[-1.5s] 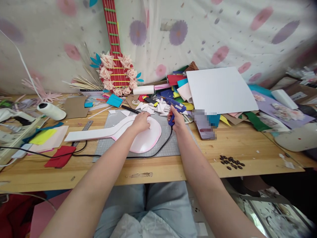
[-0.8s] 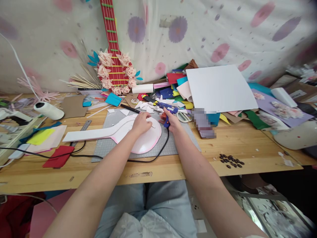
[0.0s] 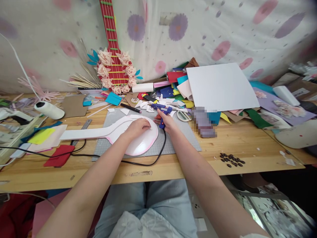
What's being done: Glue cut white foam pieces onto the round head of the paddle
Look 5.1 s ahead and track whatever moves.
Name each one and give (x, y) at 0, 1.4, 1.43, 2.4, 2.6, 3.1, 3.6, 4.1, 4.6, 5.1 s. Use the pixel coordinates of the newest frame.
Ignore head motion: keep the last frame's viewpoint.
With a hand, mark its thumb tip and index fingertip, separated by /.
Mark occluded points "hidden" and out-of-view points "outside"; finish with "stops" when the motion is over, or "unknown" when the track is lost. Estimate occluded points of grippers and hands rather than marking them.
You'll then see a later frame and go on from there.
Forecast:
white foam paddle with pink edge: (138, 135) (130, 128) stops
small white foam piece: (111, 110) (111, 110) (111, 110) (111, 110) (111, 110) (111, 110) (111, 110) (111, 110) (118, 111) (127, 112)
left hand: (148, 128)/(151, 129) (144, 121)/(148, 123) (144, 121)/(148, 123) (144, 120)/(148, 122) (144, 120)/(148, 121) (144, 119)/(148, 121) (143, 116)/(146, 114) (112, 108)/(113, 109) (113, 113)/(113, 112) (126, 109)/(128, 111)
right hand: (156, 108)/(158, 113) (153, 108)/(154, 113) (153, 108)/(154, 113) (152, 107)/(154, 112) (152, 107)/(154, 112) (152, 107)/(153, 113) (164, 106)/(165, 110) (161, 108)/(162, 112) (159, 109)/(160, 112) (154, 113)/(155, 117)

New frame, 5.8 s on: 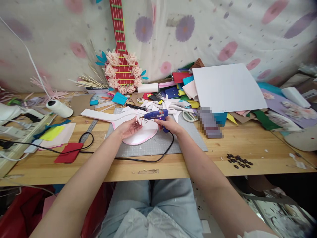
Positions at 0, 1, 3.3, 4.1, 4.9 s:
blue hot glue gun: (158, 115) (164, 111) (165, 110) (159, 113) (158, 114)
small white foam piece: (138, 120) (130, 114) (136, 116) (138, 113) (140, 115)
left hand: (137, 117)/(140, 118) (134, 111)/(133, 112) (133, 116)/(137, 114) (136, 113)/(139, 111) (136, 115)/(141, 115)
right hand: (154, 121)/(159, 123) (159, 114)/(161, 118) (160, 113)/(161, 117) (155, 118)/(156, 121) (154, 119)/(157, 122)

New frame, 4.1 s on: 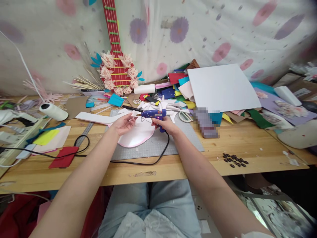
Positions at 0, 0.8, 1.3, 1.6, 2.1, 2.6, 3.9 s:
blue hot glue gun: (155, 114) (154, 115) (156, 114) (156, 114) (155, 116) (160, 111) (163, 110)
right hand: (151, 119)/(153, 122) (150, 120)/(154, 124) (151, 119)/(153, 121) (151, 119)/(154, 122) (151, 121)/(155, 124) (155, 115)/(158, 118) (158, 111)/(161, 117)

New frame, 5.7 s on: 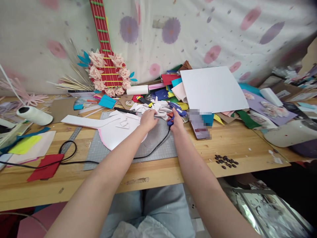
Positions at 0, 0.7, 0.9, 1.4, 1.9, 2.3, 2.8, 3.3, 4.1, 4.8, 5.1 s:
blue hot glue gun: hidden (176, 111) (164, 109) (149, 121) (150, 120) (151, 118) (152, 119) (153, 120) (153, 120) (169, 110) (169, 110)
white foam strip piece: (156, 114) (151, 112) (137, 119) (130, 123) (130, 124) (132, 126) (132, 126) (131, 126) (131, 126) (142, 128) (143, 127)
left hand: (157, 118)/(157, 114) (157, 113)/(156, 108) (138, 115)/(140, 116) (128, 120)/(131, 121) (129, 121)/(132, 122) (132, 122)/(135, 122) (131, 122)/(134, 121) (131, 122)/(134, 122) (131, 122)/(134, 122) (147, 129)/(143, 128) (147, 131)/(141, 124)

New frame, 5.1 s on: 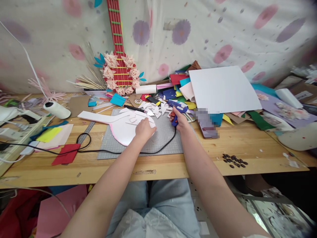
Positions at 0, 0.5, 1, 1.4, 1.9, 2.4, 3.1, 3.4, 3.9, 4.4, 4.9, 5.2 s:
blue hot glue gun: (177, 107) (177, 107) (177, 107) (176, 107) (180, 108) (185, 110) (184, 109) (185, 109) (175, 109) (155, 118) (153, 119) (155, 117)
white foam triangle piece: hidden hidden hidden hidden hidden hidden (170, 114) (171, 114) (146, 112) (133, 118) stops
left hand: (155, 127)/(149, 120) (155, 127)/(150, 120) (150, 122)/(148, 120) (149, 127)/(148, 121) (148, 119)/(148, 116) (163, 112)/(163, 106) (167, 114)/(172, 108) (168, 114)/(169, 116) (147, 106)/(147, 106) (132, 116)/(132, 115) stops
right hand: (173, 105)/(173, 113) (173, 105)/(172, 113) (174, 105)/(172, 112) (173, 105)/(172, 113) (178, 103)/(176, 111) (184, 103)/(182, 111) (183, 103)/(180, 110) (187, 103)/(183, 110) (171, 106)/(170, 112) (151, 124)/(155, 126) (150, 126)/(156, 127) (152, 124)/(156, 123)

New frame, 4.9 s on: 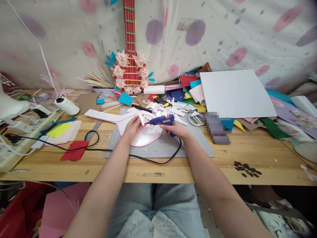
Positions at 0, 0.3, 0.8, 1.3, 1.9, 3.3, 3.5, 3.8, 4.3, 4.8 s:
blue hot glue gun: (163, 120) (165, 119) (166, 117) (164, 121) (178, 112) stops
white foam triangle piece: (143, 120) (143, 120) (147, 122) (145, 123) (131, 112) stops
left hand: (141, 117)/(142, 116) (141, 117)/(143, 116) (146, 120)/(148, 120) (144, 119)/(147, 120) (129, 109)/(132, 108) unknown
right hand: (159, 127)/(165, 128) (161, 125)/(165, 124) (161, 122)/(165, 124) (160, 127)/(164, 127) (173, 113)/(172, 118) (175, 110)/(174, 116) stops

